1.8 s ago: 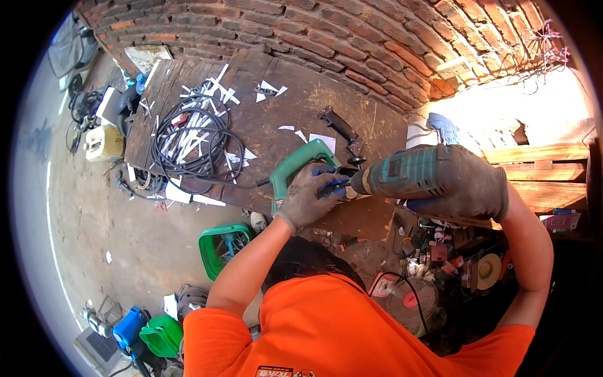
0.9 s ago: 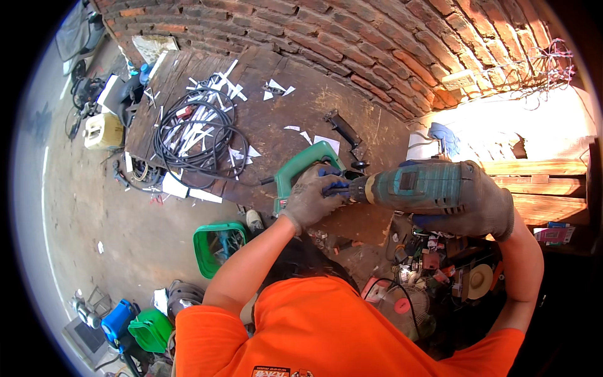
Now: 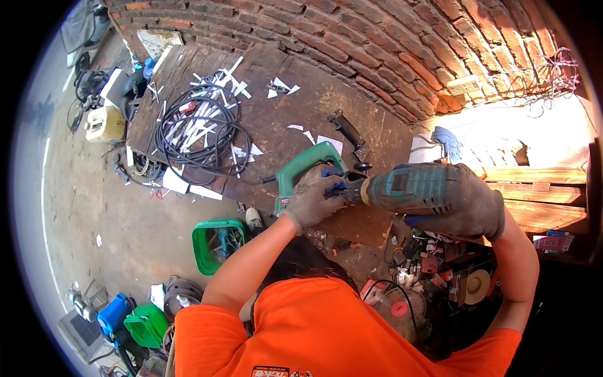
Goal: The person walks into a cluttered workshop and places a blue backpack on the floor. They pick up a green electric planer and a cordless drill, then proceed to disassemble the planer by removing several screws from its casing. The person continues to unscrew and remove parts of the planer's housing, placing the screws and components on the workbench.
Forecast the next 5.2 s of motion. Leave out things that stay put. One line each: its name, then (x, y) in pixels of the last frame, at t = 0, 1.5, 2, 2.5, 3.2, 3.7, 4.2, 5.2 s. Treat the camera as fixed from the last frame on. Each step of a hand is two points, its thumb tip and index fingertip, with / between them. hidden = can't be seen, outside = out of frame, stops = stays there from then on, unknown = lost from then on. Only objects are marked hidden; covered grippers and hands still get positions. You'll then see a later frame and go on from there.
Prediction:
green electric planer: (308, 174) (307, 174) (306, 175) (305, 174) (308, 174) (316, 176) (326, 188) (315, 186)
teal cordless drill: (407, 189) (386, 211) (401, 182) (394, 179) (398, 179) (431, 201) (366, 215) (363, 214)
small black plastic cover: hidden hidden hidden hidden hidden (331, 194) (310, 187) (308, 184)
left hand: (342, 201)/(342, 182) (344, 199)/(350, 185) (345, 201)/(345, 185) (341, 200)/(342, 182) (333, 200)/(331, 184) (327, 198)/(327, 182) (377, 156)/(378, 151) (340, 161)/(330, 154)
right hand: (417, 230)/(401, 190) (412, 223)/(387, 169) (409, 223)/(387, 189) (407, 216)/(394, 186) (408, 217)/(391, 180) (435, 238)/(429, 186) (365, 241)/(375, 211) (358, 236)/(371, 207)

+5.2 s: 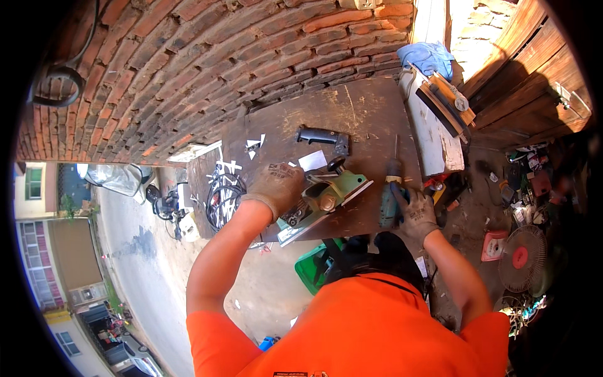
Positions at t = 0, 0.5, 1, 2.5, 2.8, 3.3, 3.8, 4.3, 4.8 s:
teal cordless drill: (391, 196) (390, 199) (397, 199) (332, 195) (328, 187) (322, 186) (322, 195) (328, 201) (325, 201)
small black plastic cover: (295, 211) (363, 118) (366, 128) stops
left hand: (299, 183)/(293, 180) (359, 121)/(354, 112) (308, 206)/(304, 172) (340, 210)/(332, 189) (337, 209)/(333, 189) (337, 203)/(342, 190) (336, 203)/(341, 190) (324, 185)/(322, 174) (324, 187)/(323, 176)
right hand: (398, 220)/(394, 184) (396, 223)/(392, 187) (407, 229)/(410, 184) (352, 226)/(335, 173) (352, 217)/(343, 175) (343, 221)/(342, 179) (342, 231)/(338, 175) (345, 236)/(346, 193) (345, 235)/(341, 190)

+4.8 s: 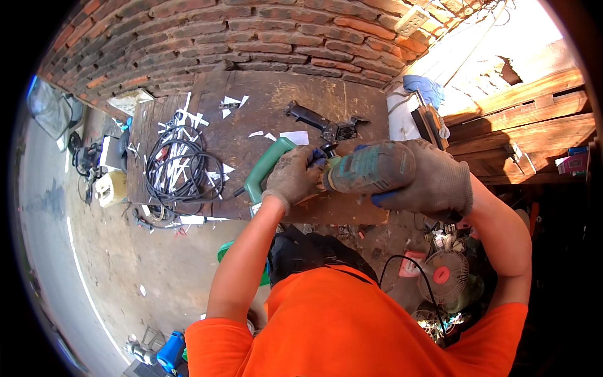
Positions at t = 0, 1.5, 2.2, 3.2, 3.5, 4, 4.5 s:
green electric planer: (287, 177) (288, 178) (286, 174) (310, 175) (310, 175) (304, 173) (299, 172)
teal cordless drill: (367, 169) (348, 160) (368, 166) (369, 181) stops
left hand: (317, 164)/(315, 154) (296, 172)/(301, 160) (318, 190)/(319, 174) (345, 144)/(346, 138) (350, 142)/(355, 134) (312, 192)/(321, 163) (309, 189)/(312, 177)
right hand: (383, 204)/(373, 164) (367, 197)/(355, 160) (379, 205)/(364, 162) (352, 210)/(357, 174) (349, 215)/(356, 174) (351, 209)/(355, 175) (354, 207)/(356, 174)

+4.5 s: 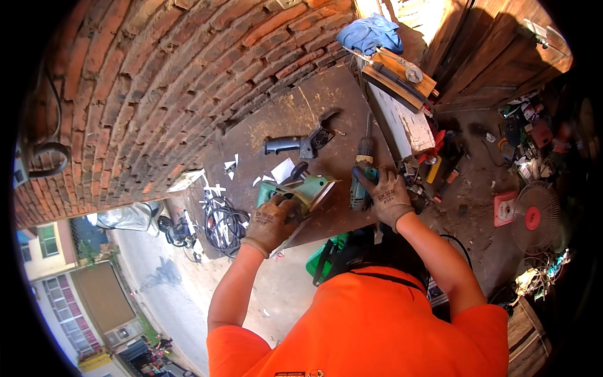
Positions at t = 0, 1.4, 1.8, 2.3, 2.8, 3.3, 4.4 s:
green electric planer: (294, 200) (291, 207) (313, 220) (271, 175) (295, 201) (291, 203) (301, 202)
teal cordless drill: (362, 179) (362, 179) (362, 179) (362, 179) (362, 179) (363, 177) (277, 208)
round metal bearing cap: (294, 211) (345, 125) stops
green vented belt cover: hidden hidden hidden hidden (282, 199) (269, 201) (280, 194)
left hand: (297, 218)/(297, 206) (264, 200)/(266, 192) (279, 227)/(287, 212) (267, 214)/(261, 192) (304, 232)/(307, 216) (297, 228)/(280, 210) (300, 201)/(276, 190)
right hand: (374, 202)/(358, 169) (369, 204)/(356, 170) (373, 205)/(365, 168) (380, 199)/(368, 162) (384, 198)/(370, 163) (384, 198)/(376, 157) (317, 232)/(309, 198)

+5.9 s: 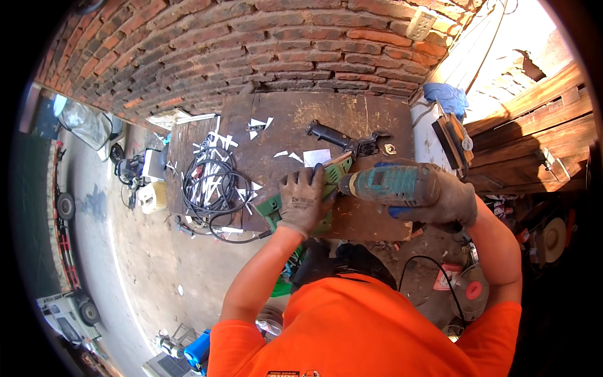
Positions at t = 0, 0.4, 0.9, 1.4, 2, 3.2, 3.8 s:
green electric planer: (306, 195) (309, 201) (309, 201) (295, 194) (290, 194) (306, 195) (321, 199)
teal cordless drill: (389, 185) (442, 165) (473, 229) (448, 237) (426, 228) (366, 230) (365, 227)
green vented belt cover: (330, 176) (338, 139) (383, 118) (380, 123) stops
left hand: (330, 198)/(321, 167) (343, 167)/(341, 139) (380, 125)/(377, 109) (331, 173)/(318, 152) (312, 198)/(303, 184) (301, 212)/(277, 184) (308, 213)/(285, 185)
right hand: (399, 221)/(385, 169) (446, 213)/(442, 159) (460, 256)/(466, 235) (439, 269)/(444, 235) (420, 259)/(420, 220) (368, 265)/(362, 226) (365, 261)/(361, 223)

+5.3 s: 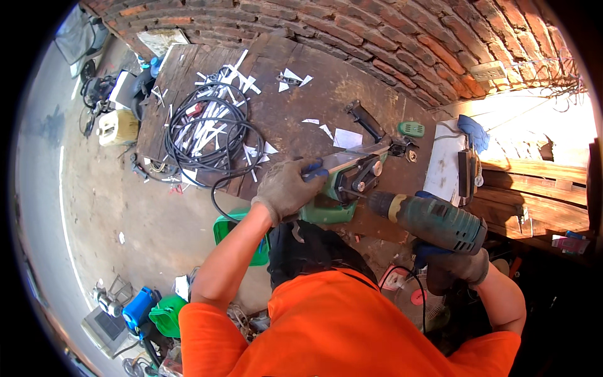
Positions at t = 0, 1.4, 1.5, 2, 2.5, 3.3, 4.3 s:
teal cordless drill: (433, 221) (434, 219) (433, 219) (439, 237) (434, 233) (434, 220) (440, 216)
left hand: (321, 178)/(312, 165) (330, 188)/(343, 180) (330, 187)/(343, 180) (328, 187)/(335, 173) (324, 160)/(326, 147) (308, 150)/(308, 142) (286, 142)/(290, 130)
right hand: (421, 264)/(415, 228) (429, 256)/(425, 204) (427, 258)/(422, 204) (428, 266)/(431, 228) (424, 260)/(422, 234) (428, 254)/(421, 220) (435, 244)/(430, 205)

